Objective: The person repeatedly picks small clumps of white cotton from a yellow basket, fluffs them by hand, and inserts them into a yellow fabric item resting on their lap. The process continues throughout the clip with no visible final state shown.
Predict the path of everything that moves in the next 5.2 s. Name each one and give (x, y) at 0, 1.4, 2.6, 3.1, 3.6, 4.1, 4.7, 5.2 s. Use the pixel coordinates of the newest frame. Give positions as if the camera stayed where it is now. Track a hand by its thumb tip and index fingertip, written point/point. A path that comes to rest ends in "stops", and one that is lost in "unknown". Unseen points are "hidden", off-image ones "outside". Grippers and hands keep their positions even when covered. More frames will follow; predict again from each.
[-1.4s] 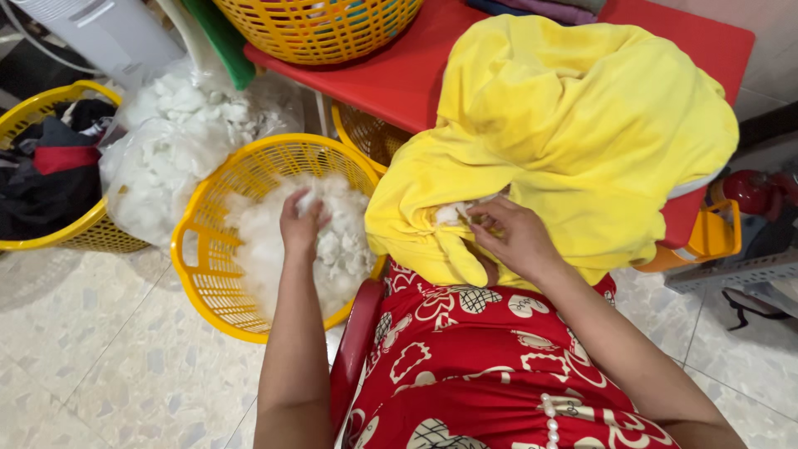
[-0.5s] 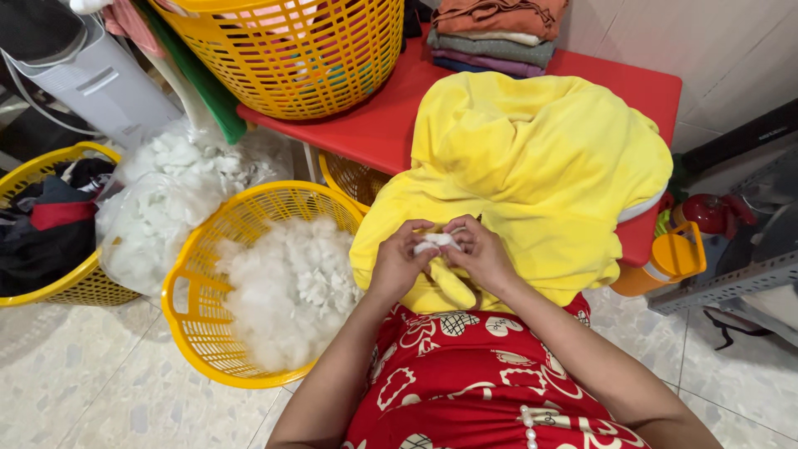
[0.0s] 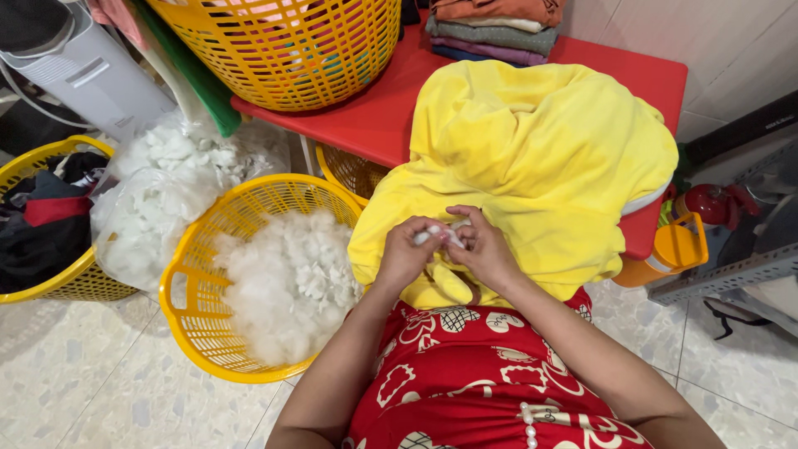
yellow plush fabric cover: (521, 181) (521, 181) (503, 176) (509, 182) (508, 181) (497, 184) (495, 186) (515, 181)
white cotton clump: (440, 233) (382, 213) (265, 269) hidden hidden hidden hidden hidden
white cotton clump: hidden hidden hidden (457, 235) (448, 229) (438, 225) stops
left hand: (445, 235)/(445, 227) (395, 211)/(392, 206) (275, 257)/(274, 256) (307, 253)/(291, 245) (437, 262)/(425, 217) (446, 254)/(425, 212) (440, 246)/(432, 237) (422, 237)/(421, 222)
right hand: (450, 246)/(452, 215) (500, 208)/(502, 202) (450, 258)/(442, 250) (468, 247)/(463, 238) (457, 249)/(456, 214) (450, 237)/(447, 222) (458, 242)/(457, 234) (460, 240)/(457, 219)

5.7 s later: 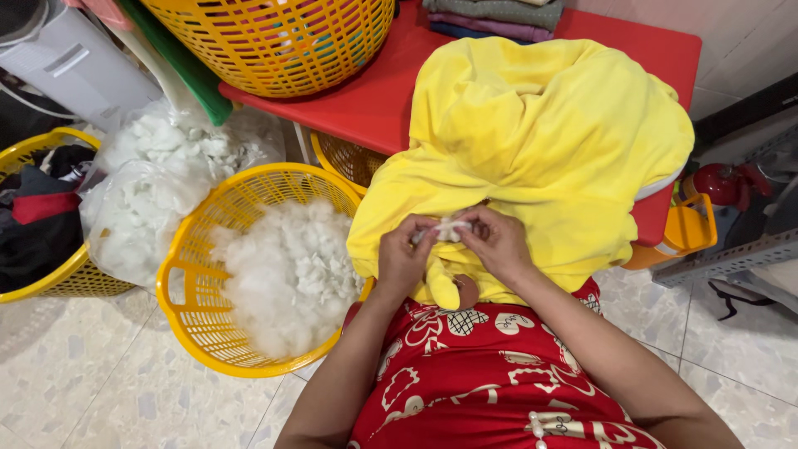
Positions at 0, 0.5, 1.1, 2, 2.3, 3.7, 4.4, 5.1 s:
white cotton clump: (448, 229) (450, 227) (313, 224) hidden hidden hidden hidden hidden
white cotton clump: hidden hidden (458, 223) (449, 224) (450, 232) (440, 229) (454, 226) (450, 230)
left hand: (437, 235)/(437, 228) (447, 235)/(449, 219) (328, 219)/(323, 216) (436, 245)/(430, 215) (448, 247)/(443, 216) (372, 210)/(371, 208) (437, 243)/(430, 208) (381, 205)/(381, 187)
right hand: (458, 234)/(456, 226) (462, 231)/(473, 223) (463, 242)/(468, 218) (462, 231)/(457, 219) (463, 232)/(455, 227) (442, 253)/(437, 237) (452, 237)/(447, 216) (451, 245)/(446, 236)

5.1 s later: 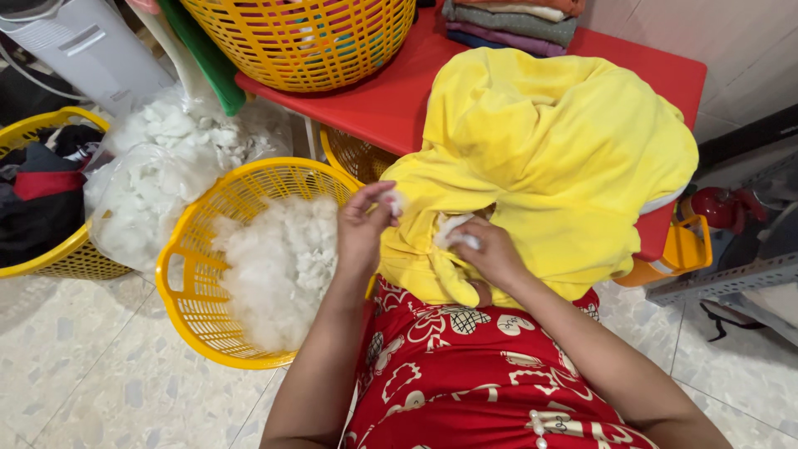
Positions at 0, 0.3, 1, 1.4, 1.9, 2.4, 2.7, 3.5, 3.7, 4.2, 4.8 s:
white cotton clump: (456, 232) (471, 229) (477, 221) (463, 220) (467, 224) (453, 237) (462, 233) (447, 235) (441, 234) (440, 212) (462, 231)
left hand: (391, 203)/(392, 185) (433, 226)/(433, 203) (444, 245)/(447, 222) (441, 237)/(436, 234) (456, 250)/(439, 237) (432, 228)/(432, 226) (442, 237)/(435, 231) (425, 230)/(424, 226) (427, 231)/(428, 225) (417, 210)/(421, 206) (444, 234)/(445, 222)
right hand: (455, 248)/(451, 238) (496, 224)/(485, 219) (505, 214)/(493, 206) (478, 224)/(479, 206) (463, 231)/(474, 209) (472, 243)/(467, 232) (467, 238)/(463, 217) (462, 255)/(470, 221) (448, 253)/(455, 225) (466, 260)/(460, 240) (462, 245)/(458, 220)

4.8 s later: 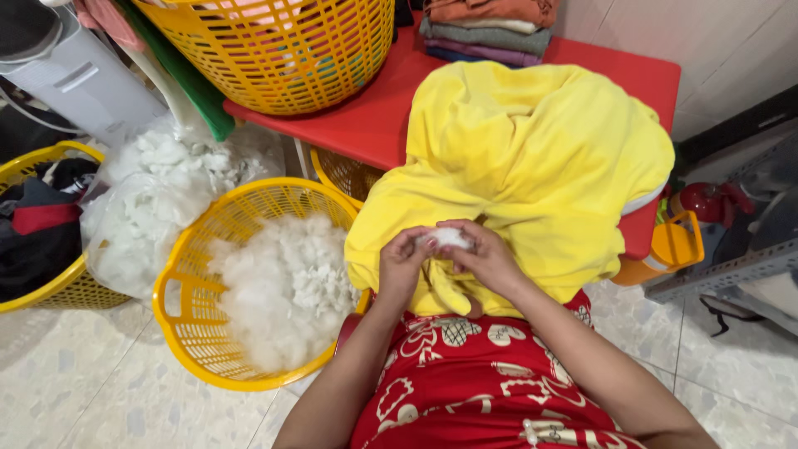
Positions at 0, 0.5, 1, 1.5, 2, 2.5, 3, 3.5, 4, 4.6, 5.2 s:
yellow plush fabric cover: (517, 181) (517, 181) (517, 181) (517, 181) (517, 181) (517, 181) (500, 185) (491, 191) (525, 184) (521, 186) (517, 185)
white cotton clump: (448, 238) (443, 236) (369, 223) (442, 245) (426, 241) (337, 219) hidden hidden hidden hidden hidden
left hand: (430, 243)/(430, 231) (436, 240)/(434, 233) (381, 222)/(373, 212) (437, 247)/(442, 238) (423, 244)/(428, 232) (331, 226)/(333, 217) (293, 249)/(286, 241) (464, 238)/(463, 237) (466, 281)/(436, 216) (477, 272)/(443, 215) (441, 248)/(436, 231)
right hand: (448, 253)/(443, 228) (449, 238)/(448, 227) (485, 218)/(484, 214) (447, 253)/(452, 222) (462, 228)/(463, 225) (439, 268)/(433, 211) (460, 255)/(457, 239) (466, 259)/(461, 228) (467, 260)/(478, 212) (476, 254)/(472, 229) (461, 242)/(462, 219)

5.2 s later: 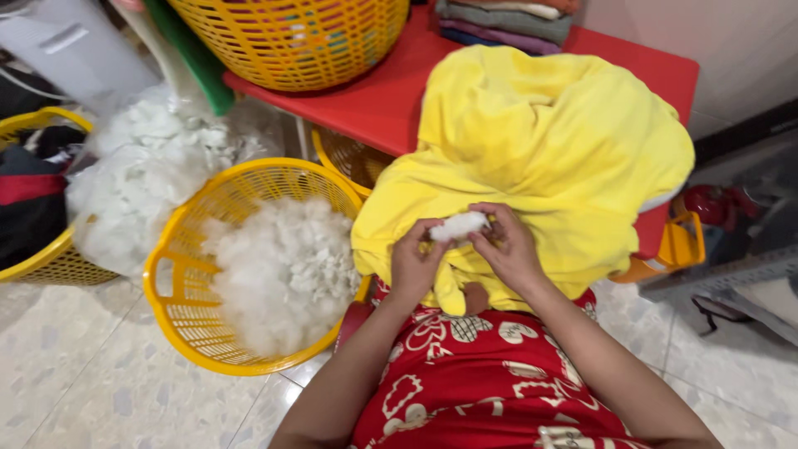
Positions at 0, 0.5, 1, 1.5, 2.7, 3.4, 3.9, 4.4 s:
left hand: (449, 240)/(444, 222) (448, 234)/(447, 228) (448, 235)/(447, 226) (385, 207)/(383, 200) (459, 240)/(449, 226) (417, 217)/(416, 199) (449, 236)/(446, 229) (407, 217)/(405, 211)
right hand: (470, 234)/(472, 211) (457, 248)/(461, 210) (453, 248)/(461, 220) (465, 243)/(475, 236) (463, 241)/(465, 218) (471, 231)/(467, 220) (465, 241)/(462, 224) (473, 231)/(470, 220)

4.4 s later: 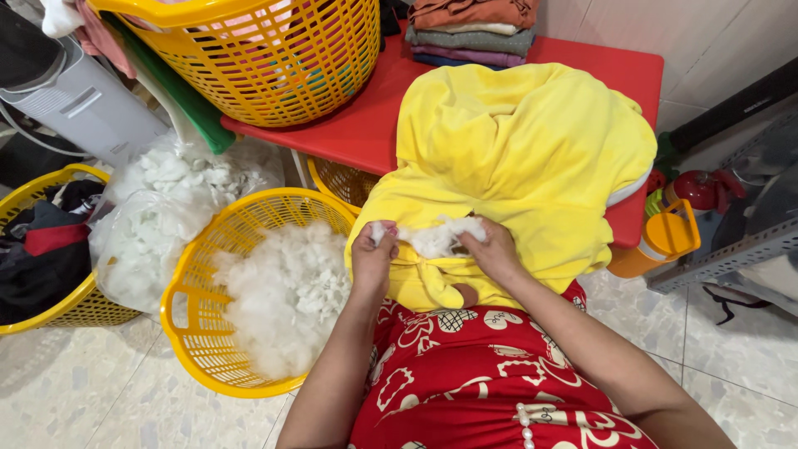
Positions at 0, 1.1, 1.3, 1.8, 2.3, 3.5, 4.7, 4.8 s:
white cotton clump: (443, 236) (455, 244) (454, 235) (466, 232) (448, 241) (460, 237) (466, 239) (464, 245)
left hand: (396, 230)/(394, 224) (318, 306)/(295, 312) (314, 288)/(282, 292) (444, 245)/(434, 237) (430, 244)/(427, 240) (416, 220)/(420, 222) (410, 242)/(401, 219) (448, 249)/(429, 217)
right hand: (457, 236)/(455, 227) (450, 247)/(450, 229) (453, 247)/(454, 215) (463, 231)/(461, 213) (446, 244)/(451, 237) (462, 231)/(466, 224) (464, 229)/(465, 227) (467, 223)/(463, 223)

